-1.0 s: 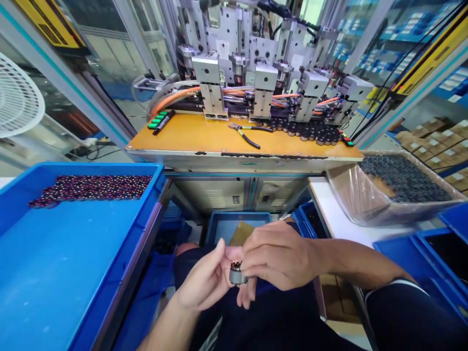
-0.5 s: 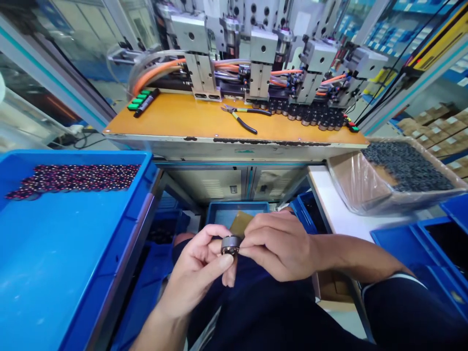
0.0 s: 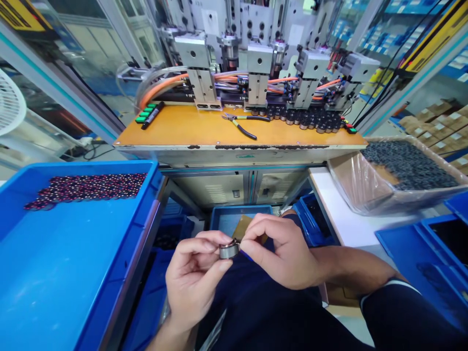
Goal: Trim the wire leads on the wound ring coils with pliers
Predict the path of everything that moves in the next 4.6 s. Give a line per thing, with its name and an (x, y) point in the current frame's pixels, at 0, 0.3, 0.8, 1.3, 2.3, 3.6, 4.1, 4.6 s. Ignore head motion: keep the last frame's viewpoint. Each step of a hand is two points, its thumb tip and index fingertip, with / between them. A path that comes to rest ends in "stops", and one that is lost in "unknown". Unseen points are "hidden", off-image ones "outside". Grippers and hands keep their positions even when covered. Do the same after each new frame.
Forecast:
copper-wound ring coil: (229, 250) (227, 247) (235, 237) (235, 238) (236, 245) (199, 235) (213, 232) (211, 234)
green and black pliers: (241, 124) (241, 124) (241, 124) (241, 124) (241, 124) (265, 187) (251, 253) (248, 253)
left hand: (227, 258)/(213, 253) (226, 258)/(219, 249) (206, 230)/(209, 222) (235, 250)/(233, 229) (234, 258)/(238, 245) (199, 249)/(197, 240) (212, 246)/(213, 237) (211, 249)/(212, 240)
right hand: (243, 245)/(248, 250) (232, 267)/(242, 258) (235, 249)/(236, 230) (242, 251)/(240, 238) (265, 246)/(255, 233) (270, 200)/(255, 178) (266, 280)/(235, 250) (262, 280)/(231, 256)

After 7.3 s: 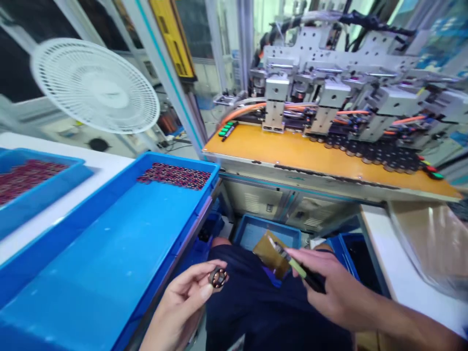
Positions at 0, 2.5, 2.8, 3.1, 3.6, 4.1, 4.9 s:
green and black pliers: (295, 264) (311, 139) stops
right hand: (308, 277)/(286, 255) outside outside outside outside outside outside

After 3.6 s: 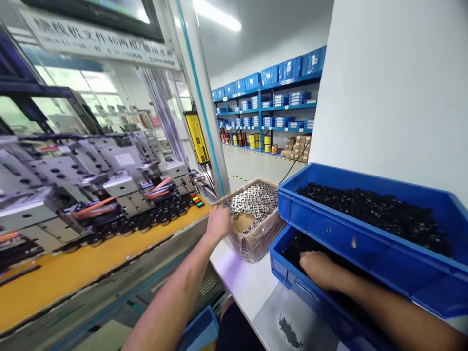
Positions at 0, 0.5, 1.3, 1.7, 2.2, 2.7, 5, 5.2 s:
silver metal ring core: hidden (234, 253) (241, 312) (241, 316) (233, 317) (232, 328) (222, 316) (218, 312)
black plastic end cap: hidden hidden (251, 312) (245, 317) (239, 320) (237, 333) (218, 317) (214, 313)
left hand: (233, 216)/(230, 219) (234, 267)/(234, 248) (244, 323)/(242, 304) (251, 325)/(244, 299) (244, 331)/(238, 302) (242, 345)/(239, 311) (229, 325)/(227, 305) (224, 321)/(223, 300)
right hand: (307, 271)/(304, 269) (304, 258)/(297, 259) (255, 305)/(250, 303) (251, 312)/(245, 307) (244, 326)/(239, 315) (244, 338)/(238, 325) (332, 204)/(336, 199) (311, 194)/(313, 189)

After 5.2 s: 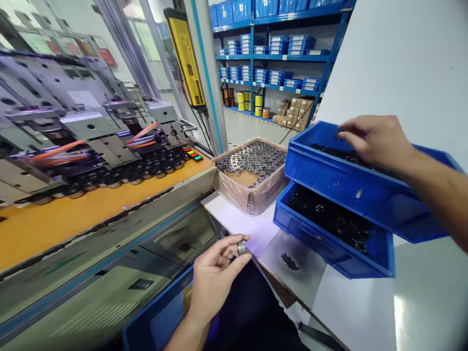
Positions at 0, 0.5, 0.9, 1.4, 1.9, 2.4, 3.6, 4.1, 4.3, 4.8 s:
silver metal ring core: (241, 248) (261, 251) (262, 251) (262, 255) (269, 253) (269, 247) (147, 184) hidden hidden hidden
black plastic end cap: (238, 249) (257, 251) (258, 251) (258, 255) hidden hidden hidden hidden hidden hidden
black plastic end cap: (339, 135) (270, 250) (270, 250) (268, 256) (270, 248) (271, 244) hidden hidden hidden hidden
left hand: (248, 253)/(244, 239) (269, 260)/(265, 238) (268, 262)/(264, 239) (269, 266)/(263, 240) (267, 261)/(267, 243) (267, 250)/(265, 235) (152, 184)/(148, 182) (172, 170)/(144, 162) (187, 162)/(173, 148) (224, 163)/(221, 160)
right hand: (333, 141)/(333, 138) (273, 248)/(270, 244) (274, 258)/(270, 242) (272, 259)/(269, 247) (276, 256)/(271, 244) (274, 251)/(271, 240) (270, 243)/(265, 231) (296, 219)/(296, 218) (294, 222)/(295, 222) (298, 222)/(299, 223)

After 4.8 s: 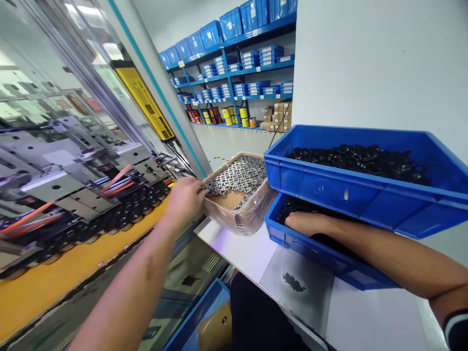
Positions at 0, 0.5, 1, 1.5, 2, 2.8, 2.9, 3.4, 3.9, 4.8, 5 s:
silver metal ring core: hidden hidden (223, 252) (225, 299) (236, 300) (234, 307) stops
black plastic end cap: hidden hidden hidden (240, 291) (242, 295) (242, 307) stops
left hand: (203, 191)/(201, 187) (225, 195)/(220, 192) (222, 256)/(218, 238) (233, 307)/(225, 286) (247, 308)/(234, 285) (247, 316)/(236, 289) stops
right hand: (293, 236)/(295, 236) (295, 228)/(294, 232) (291, 217)/(290, 221) (239, 306)/(241, 301) (245, 304)/(244, 299) (246, 314)/(239, 293) (247, 313)/(238, 296) (248, 313)/(240, 300) (247, 315)/(239, 299) stops

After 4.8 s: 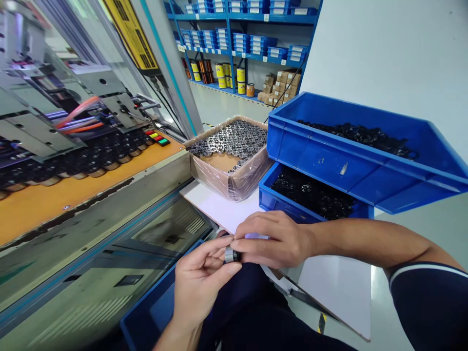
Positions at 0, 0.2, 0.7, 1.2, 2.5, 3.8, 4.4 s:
silver metal ring core: (229, 254) (230, 254) (234, 247) (228, 252) (218, 250) (237, 243) (232, 250)
black plastic end cap: (237, 255) (237, 255) (239, 247) (235, 248) (213, 251) (231, 245) hidden
black plastic end cap: hidden hidden hidden hidden hidden (246, 241) (241, 251)
left hand: (240, 262)/(233, 238) (241, 261)/(233, 237) (242, 254)/(231, 237) (230, 254)/(233, 244) (226, 253)/(222, 237) (250, 250)/(240, 229) (239, 259)/(234, 236)

